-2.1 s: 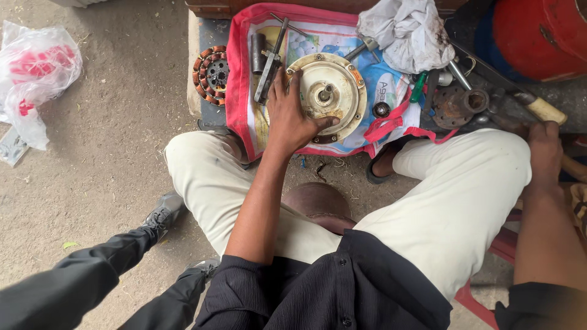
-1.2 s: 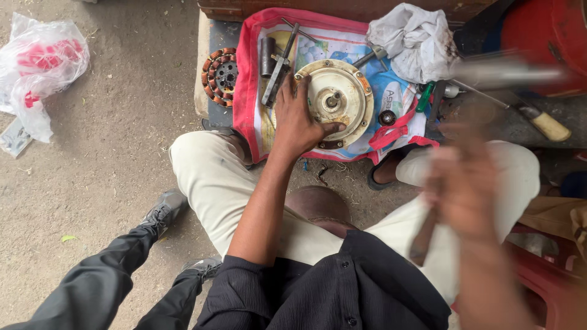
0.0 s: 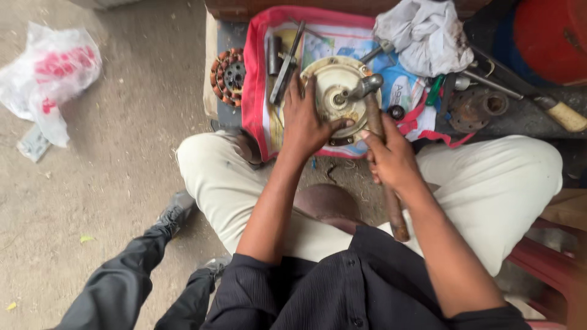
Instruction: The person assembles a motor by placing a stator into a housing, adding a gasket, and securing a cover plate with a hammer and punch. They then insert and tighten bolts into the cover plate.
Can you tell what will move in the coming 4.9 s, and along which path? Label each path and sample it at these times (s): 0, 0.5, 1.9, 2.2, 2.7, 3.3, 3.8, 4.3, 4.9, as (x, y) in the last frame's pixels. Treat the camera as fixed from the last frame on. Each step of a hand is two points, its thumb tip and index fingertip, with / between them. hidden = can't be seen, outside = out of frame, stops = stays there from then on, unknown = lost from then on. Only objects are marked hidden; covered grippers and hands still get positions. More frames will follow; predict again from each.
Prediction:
ball-peen hammer with wooden handle: (379, 142) (375, 154) (387, 149) (395, 151) (391, 151) (387, 150) (394, 149) (386, 150) (374, 142)
left hand: (351, 123)/(310, 75) (345, 129)/(304, 86) (340, 123)/(304, 89) (337, 118)/(301, 90) (333, 107)/(312, 71) (328, 89)/(323, 68) (330, 92)/(308, 67) (327, 98)/(314, 72) (345, 121)/(317, 68)
right hand: (363, 136)/(369, 118) (361, 143)/(363, 126) (375, 140)/(377, 126) (383, 138)/(387, 137) (379, 140)/(380, 139) (375, 141)/(374, 134) (382, 138)/(382, 131) (372, 142)/(373, 131) (360, 136)/(365, 122)

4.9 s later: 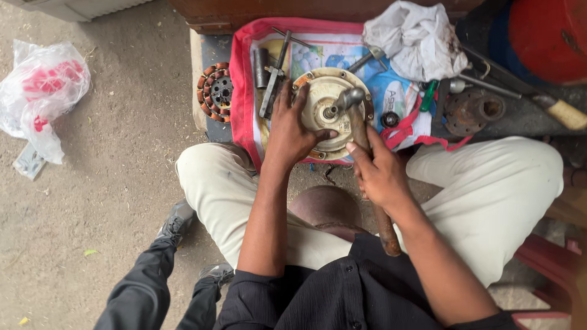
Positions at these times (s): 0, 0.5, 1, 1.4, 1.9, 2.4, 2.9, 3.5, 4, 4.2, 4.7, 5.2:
ball-peen hammer with wooden handle: (366, 156) (372, 149) (379, 167) (399, 169) (396, 165) (372, 150) (359, 153) (368, 160) (518, 94) (512, 85) (513, 66) (513, 66)
left hand: (336, 135)/(304, 82) (334, 138)/(303, 84) (331, 127)/(305, 82) (308, 103)/(298, 82) (339, 146)/(314, 84) (337, 141)/(318, 80) (334, 136)/(323, 80) (332, 140)/(323, 82) (339, 150)/(323, 81) (342, 146)/(322, 81) (334, 133)/(322, 80) (324, 122)/(323, 79)
right hand: (352, 151)/(357, 134) (360, 147)/(365, 130) (373, 155)/(372, 154) (384, 153)/(389, 152) (377, 156)/(376, 148) (356, 151)/(358, 131) (348, 145)/(357, 126) (347, 156)/(358, 135) (487, 85)/(511, 60) (481, 75)/(497, 65) (331, 124)/(328, 99) (324, 116)/(342, 105)

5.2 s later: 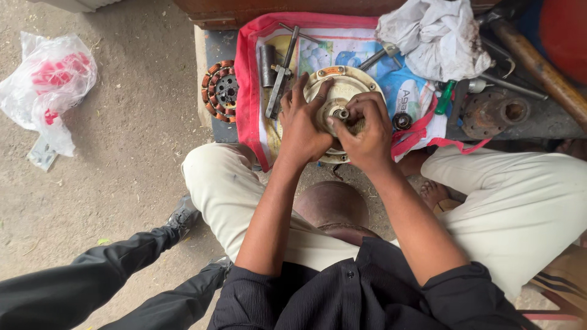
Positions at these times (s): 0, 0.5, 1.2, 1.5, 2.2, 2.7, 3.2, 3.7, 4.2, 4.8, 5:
left hand: (333, 125)/(332, 79) (335, 130)/(332, 81) (334, 127)/(332, 81) (329, 126)/(333, 80) (332, 134)/(330, 83) (332, 139)/(330, 82) (334, 132)/(332, 78) (337, 143)/(331, 84) (335, 137)/(332, 81) (345, 150)/(331, 84) (336, 143)/(330, 84)
right hand: (332, 119)/(352, 109) (335, 115)/(339, 105) (323, 119)/(341, 104) (326, 123)/(326, 105) (330, 118)/(336, 103) (323, 117)/(340, 104) (329, 118)/(343, 103) (332, 119)/(334, 107) (339, 121)/(331, 105) (329, 124)/(336, 110) (320, 105)/(334, 121)

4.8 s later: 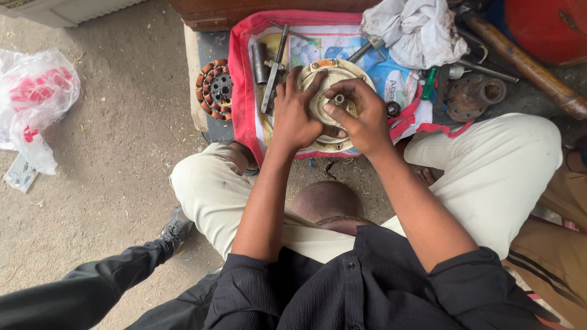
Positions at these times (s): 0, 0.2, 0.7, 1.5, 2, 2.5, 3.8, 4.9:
left hand: (342, 136)/(325, 73) (332, 131)/(324, 74) (332, 115)/(327, 74) (341, 131)/(331, 76) (327, 113)/(330, 73) (346, 138)/(331, 90) (345, 141)/(325, 74) (338, 90)/(299, 91)
right hand: (326, 109)/(332, 96) (315, 93)/(330, 108) (320, 94)/(337, 112) (318, 107)/(338, 116) (321, 91)/(335, 107) (319, 89)/(333, 102) (324, 66)/(345, 99) (353, 107)/(357, 89)

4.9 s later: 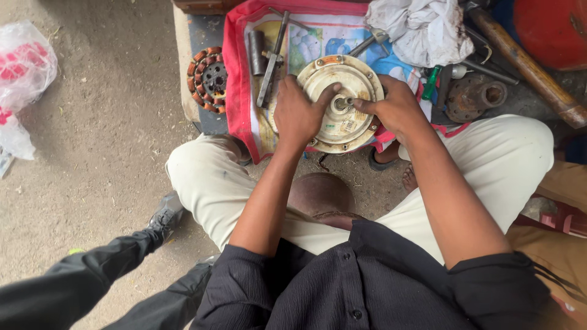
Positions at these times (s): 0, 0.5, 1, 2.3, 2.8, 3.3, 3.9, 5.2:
left hand: (340, 88)/(298, 86) (334, 92)/(300, 81) (331, 93)/(301, 87) (351, 81)/(312, 72) (343, 81)/(310, 70) (359, 133)/(338, 59) (332, 110)/(333, 64) (338, 111)/(330, 65)
right hand: (353, 105)/(358, 86) (354, 103)/(371, 64) (351, 101)/(368, 59) (354, 92)/(358, 69) (349, 87)/(363, 61) (347, 88)/(365, 57) (324, 87)/(335, 106) (324, 91)/(336, 107)

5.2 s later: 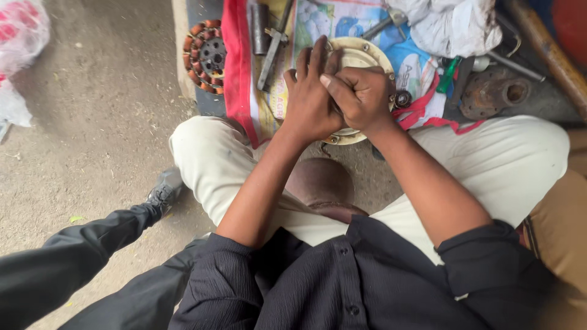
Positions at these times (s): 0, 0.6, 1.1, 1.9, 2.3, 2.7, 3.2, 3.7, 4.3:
handful of small metal bolts: hidden hidden hidden hidden hidden hidden (421, 130) (382, 164) hidden
left hand: (342, 99)/(338, 48) (346, 103)/(334, 50) (355, 115)/(334, 48) (361, 125)/(334, 48) (363, 126)/(335, 46) (364, 126)/(336, 46) (366, 126)/(336, 46) (353, 113)/(339, 57) (345, 141)/(359, 157)
right hand: (329, 79)/(340, 96) (326, 82)/(343, 97) (344, 96)/(352, 83) (471, 79)/(457, 62) (421, 104)/(415, 95) (461, 111)/(431, 101) (458, 106)/(416, 93) (377, 168)/(370, 160) (349, 177)/(346, 162)

